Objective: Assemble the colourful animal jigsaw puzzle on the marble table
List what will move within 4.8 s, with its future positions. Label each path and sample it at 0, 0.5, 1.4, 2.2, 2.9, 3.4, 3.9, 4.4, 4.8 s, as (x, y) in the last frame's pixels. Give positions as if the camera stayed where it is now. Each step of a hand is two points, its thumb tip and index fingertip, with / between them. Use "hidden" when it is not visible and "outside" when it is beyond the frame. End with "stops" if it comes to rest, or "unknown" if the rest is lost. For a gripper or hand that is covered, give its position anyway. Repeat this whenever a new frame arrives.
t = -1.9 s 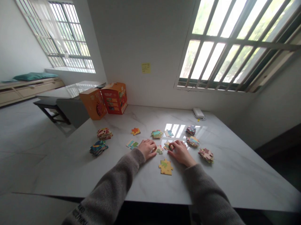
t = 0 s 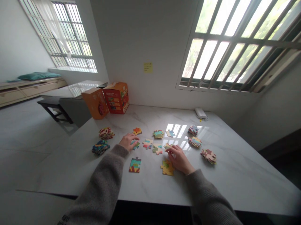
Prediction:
cream, green and coral puzzle piece: (158, 149) (156, 149) (153, 153) (142, 149) (147, 147) (149, 145) stops
cream, teal and pink puzzle piece: (148, 144) (149, 144) (149, 146) (152, 145) (153, 147) (154, 145) stops
left hand: (137, 141)/(138, 141) (145, 148)/(148, 145) (149, 154)/(151, 146) (139, 151)/(141, 147) (146, 150)/(148, 147) (148, 149)/(152, 147) (141, 141)/(144, 137) (135, 138)/(139, 137) (131, 148)/(135, 142)
right hand: (170, 153)/(166, 153) (165, 150)/(161, 148) (158, 159)/(154, 150) (156, 149)/(156, 147) (159, 152)/(154, 149) (160, 150)/(154, 147) (164, 143)/(161, 139) (169, 144)/(167, 143) (170, 144)/(167, 143)

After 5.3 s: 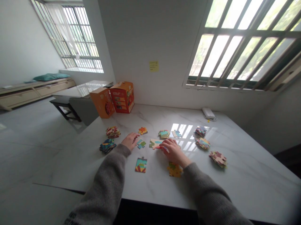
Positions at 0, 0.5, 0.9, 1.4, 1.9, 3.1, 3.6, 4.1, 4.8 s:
left hand: (137, 141)/(141, 138) (140, 146)/(144, 141) (140, 144)/(139, 140) (140, 143)/(143, 138) (142, 145)/(145, 139) (139, 147)/(142, 143) stops
right hand: (162, 148)/(159, 147) (162, 149)/(157, 148) (161, 150)/(157, 148) (161, 150)/(157, 148) (161, 149)/(157, 147) (162, 150)/(157, 147) (162, 150)/(157, 148) (165, 147)/(161, 145) (170, 146)/(166, 143)

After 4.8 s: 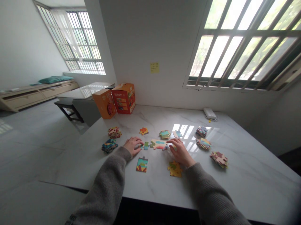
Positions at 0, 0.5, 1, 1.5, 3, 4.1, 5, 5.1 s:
pale blue and green puzzle piece: (145, 146) (141, 140) hidden hidden (134, 138) stops
blue and cream puzzle piece: (177, 134) (177, 134) (180, 134) (182, 135) (158, 147) (157, 144) (146, 144) (146, 143)
left hand: (140, 149)/(143, 145) (134, 142)/(138, 139) (143, 143)/(147, 141) (144, 145)/(147, 143) (153, 145)/(154, 142) (152, 141)/(152, 138) (145, 147)/(147, 139) (144, 146)/(146, 139)
right hand: (171, 146)/(167, 144) (183, 138)/(180, 135) (173, 133)/(170, 130) (178, 138)/(181, 134) (168, 144)/(164, 144) (164, 143)/(162, 139) (161, 149)/(157, 148) (161, 149)/(157, 148)

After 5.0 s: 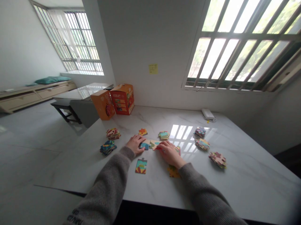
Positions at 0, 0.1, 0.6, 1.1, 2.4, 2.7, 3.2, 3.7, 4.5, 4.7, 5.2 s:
cream, green and coral puzzle piece: (154, 145) (153, 145) (153, 145) (154, 145) hidden (165, 148) stops
cream, teal and pink puzzle piece: (162, 146) (162, 146) (162, 146) (162, 146) (171, 149) stops
brown striped puzzle piece: (178, 150) (178, 150) (178, 150) hidden (181, 143) (182, 143) (182, 143) stops
blue and cream puzzle piece: (145, 145) (145, 144) (144, 144) (139, 142) stops
teal and green puzzle piece: (164, 134) (164, 134) (164, 134) (164, 134) (164, 134) (164, 134) (163, 135) (158, 138) (149, 151) stops
left hand: (144, 148)/(146, 140) (143, 147)/(145, 140) (143, 146)/(145, 139) (138, 145)/(140, 139) (167, 152)/(166, 151) (163, 150)/(164, 143) (150, 140)/(152, 139) (155, 140)/(154, 137) (148, 144)/(149, 147) (148, 144)/(149, 146) (149, 143)/(150, 144)
right hand: (160, 150)/(156, 149) (160, 150)/(156, 149) (161, 151)/(156, 149) (167, 146)/(163, 143) (182, 144)/(180, 142) (176, 140)/(172, 138) (165, 140)/(166, 136) (161, 145)/(159, 137) (179, 144)/(176, 141) (185, 144)/(182, 140) (181, 143)/(180, 139)

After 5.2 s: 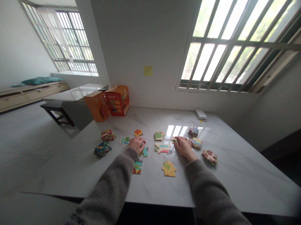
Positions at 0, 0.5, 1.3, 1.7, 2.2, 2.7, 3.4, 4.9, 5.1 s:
olive green puzzle piece: (159, 135) (158, 134) (152, 139) (151, 138) (154, 143) (156, 151) (175, 149) (184, 149) (184, 149)
left hand: (144, 144)/(145, 144) (144, 142)/(146, 142) (150, 140)/(147, 138) (149, 138)/(146, 138) (151, 140)/(151, 139) (153, 143)/(154, 144) (158, 155)/(163, 152) (127, 146)/(132, 141) (132, 148)/(136, 142)
right hand: (175, 143)/(175, 138) (157, 139)/(159, 133) (158, 139)/(156, 133) (175, 142)/(172, 141) (170, 140)/(167, 135) (159, 156)/(156, 144) (180, 153)/(175, 143) (171, 152)/(165, 151) (170, 152)/(165, 151)

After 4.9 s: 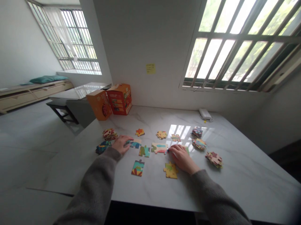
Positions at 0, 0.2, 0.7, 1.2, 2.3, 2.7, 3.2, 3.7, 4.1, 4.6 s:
cream, green and coral puzzle piece: (156, 148) (156, 148) (156, 148) hidden hidden hidden hidden (144, 143) stops
cream, teal and pink puzzle piece: (163, 149) (163, 149) (163, 149) (163, 149) hidden hidden hidden (151, 144) stops
blue and cream puzzle piece: (135, 144) (136, 144) (142, 143) (171, 148) (169, 149) (165, 148) (161, 147) (159, 146) stops
olive green puzzle piece: (187, 151) (187, 151) hidden hidden hidden (183, 151) (179, 152) (184, 152) (184, 152) hidden
left hand: (129, 145)/(133, 141) (133, 147)/(138, 142) (141, 141)/(141, 139) (167, 148)/(170, 142) (161, 151)/(165, 149) (156, 150)/(160, 147) (152, 148)/(157, 147) (139, 144)/(141, 142) (140, 144)/(142, 142) (136, 138)/(138, 138)
right hand: (173, 153)/(167, 152) (172, 153)/(167, 151) (175, 149)/(170, 145) (175, 145)/(173, 143) (180, 144)/(176, 141) (184, 153)/(179, 147) (177, 153)/(175, 150) (165, 150)/(163, 146) (165, 147)/(162, 141) (171, 146)/(167, 143)

